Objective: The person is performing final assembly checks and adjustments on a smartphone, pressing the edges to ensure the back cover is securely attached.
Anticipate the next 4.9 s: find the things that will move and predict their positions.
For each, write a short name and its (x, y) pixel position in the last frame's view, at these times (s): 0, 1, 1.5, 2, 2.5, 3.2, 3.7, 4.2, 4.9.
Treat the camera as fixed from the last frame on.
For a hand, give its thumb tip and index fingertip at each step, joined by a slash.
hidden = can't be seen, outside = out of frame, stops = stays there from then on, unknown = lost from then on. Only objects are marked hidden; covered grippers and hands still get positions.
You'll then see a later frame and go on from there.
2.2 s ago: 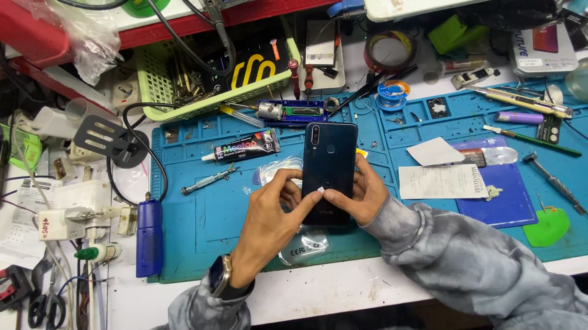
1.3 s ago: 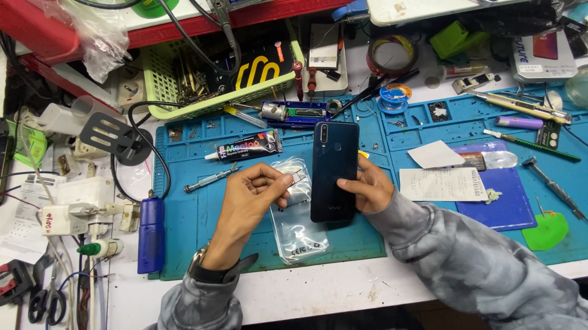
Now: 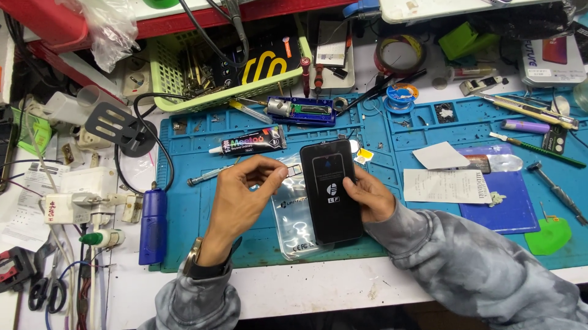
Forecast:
dark blue smartphone: (331, 192) (330, 193) (329, 197) (327, 199) (327, 199) (328, 202) (327, 202) (324, 205) (331, 219)
left hand: (286, 169)/(288, 167) (285, 168)/(288, 168) (288, 170)/(291, 170) (291, 172)/(294, 172) (294, 173)/(297, 172) (300, 174)/(306, 174) (299, 179)/(300, 182) (310, 180)/(312, 176) (314, 197)/(317, 192)
right hand: (346, 179)/(332, 161) (340, 182)/(328, 162) (336, 185)/(324, 164) (334, 187)/(320, 170) (335, 186)/(321, 169) (336, 193)/(321, 175) (335, 191)/(321, 175) (329, 205)/(320, 174) (351, 208)/(342, 182)

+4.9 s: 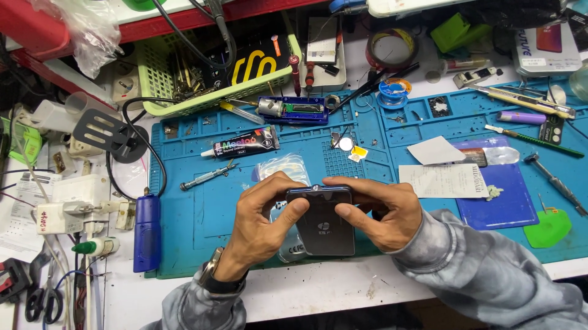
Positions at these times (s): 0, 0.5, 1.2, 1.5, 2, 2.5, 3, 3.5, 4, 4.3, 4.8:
dark blue smartphone: (323, 220) (323, 222) (330, 249) (328, 246) (328, 247) (330, 250) (329, 246) (331, 249) (332, 250) (332, 250) (332, 256)
left hand: (305, 198)/(309, 193) (306, 202)/(311, 196) (319, 222)/(320, 201) (320, 219)/(318, 202) (319, 224)/(315, 220) (317, 230)/(317, 231) (320, 224)/(302, 196) (326, 226)/(319, 212) (328, 229)/(320, 219) (327, 229)/(319, 217) (327, 232)/(320, 222)
right hand: (344, 207)/(334, 182) (348, 210)/(339, 187) (345, 232)/(337, 196) (341, 232)/(335, 192) (340, 233)/(334, 192) (341, 237)/(337, 195) (343, 232)/(337, 201) (345, 237)/(342, 207) (346, 238)/(343, 213) (346, 236)/(343, 211) (347, 244)/(346, 216)

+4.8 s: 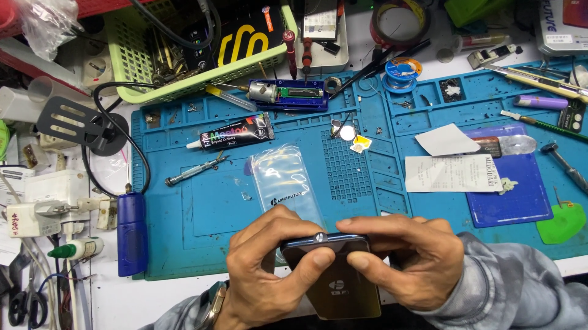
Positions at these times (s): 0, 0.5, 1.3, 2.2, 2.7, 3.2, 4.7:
dark blue smartphone: (334, 272) (327, 291) (328, 291) (335, 270) (336, 270) (329, 268) (336, 187)
left hand: (328, 247)/(321, 233) (339, 289)/(317, 277) (323, 287)/(313, 278) (329, 275)/(311, 299) (332, 274)/(305, 297) (313, 272)/(319, 281) (282, 242)/(275, 197)
right hand: (350, 255)/(349, 224) (356, 300)/(349, 253) (363, 307)/(346, 254) (359, 278)/(365, 236) (363, 277)/(371, 238) (356, 276)/(361, 234) (352, 228)/(331, 187)

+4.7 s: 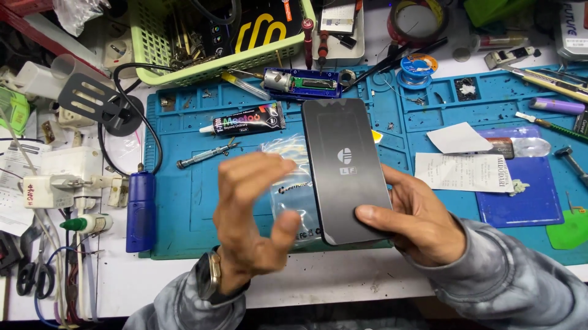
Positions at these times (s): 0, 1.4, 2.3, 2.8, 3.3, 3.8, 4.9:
dark blue smartphone: (346, 171) (354, 178) (356, 170) (352, 173) (351, 173) (328, 169) (328, 195)
left hand: (293, 215)/(287, 173) (339, 243)/(343, 234) (345, 243)/(357, 239) (352, 241)/(358, 243) (351, 248)/(356, 247) (308, 167)/(284, 125) (293, 169)/(302, 125)
right hand: (361, 211)/(340, 173) (380, 213)/(346, 181) (381, 219)/(346, 187) (377, 222)/(345, 184) (371, 225)/(338, 189) (340, 222)/(328, 166) (322, 220)/(313, 194)

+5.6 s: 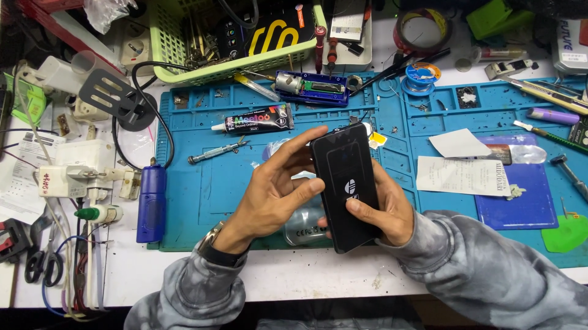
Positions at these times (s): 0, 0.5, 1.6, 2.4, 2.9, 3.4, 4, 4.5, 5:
left hand: (322, 183)/(323, 129) (328, 194)/(322, 127) (331, 207)/(321, 121) (332, 203)/(321, 121) (332, 200)/(322, 124) (321, 178)/(319, 132) (319, 182)/(321, 135) (321, 197)/(320, 140) (310, 171)/(317, 140)
right hand: (349, 202)/(341, 161) (351, 199)/(347, 153) (352, 197)/(347, 153) (351, 193)/(351, 149) (351, 194)/(351, 150) (348, 201)/(344, 158) (347, 204)/(343, 158) (347, 207)/(341, 159) (343, 208)/(337, 160)

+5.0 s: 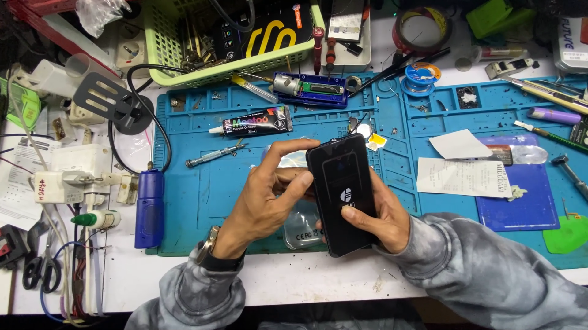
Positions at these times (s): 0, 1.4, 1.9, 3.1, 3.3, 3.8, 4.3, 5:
left hand: (310, 175)/(317, 143) (314, 199)/(318, 149) (303, 178)/(315, 154) (305, 187)/(313, 155) (300, 174)/(312, 162) (314, 186)/(325, 142) (310, 183)/(321, 139) (317, 187)/(325, 149)
right hand: (344, 212)/(337, 162) (334, 220)/(328, 186) (332, 221)/(324, 182) (332, 220)/(326, 185) (327, 224)/(322, 187) (332, 218)/(328, 184) (331, 219)/(327, 183) (335, 217)/(333, 182)

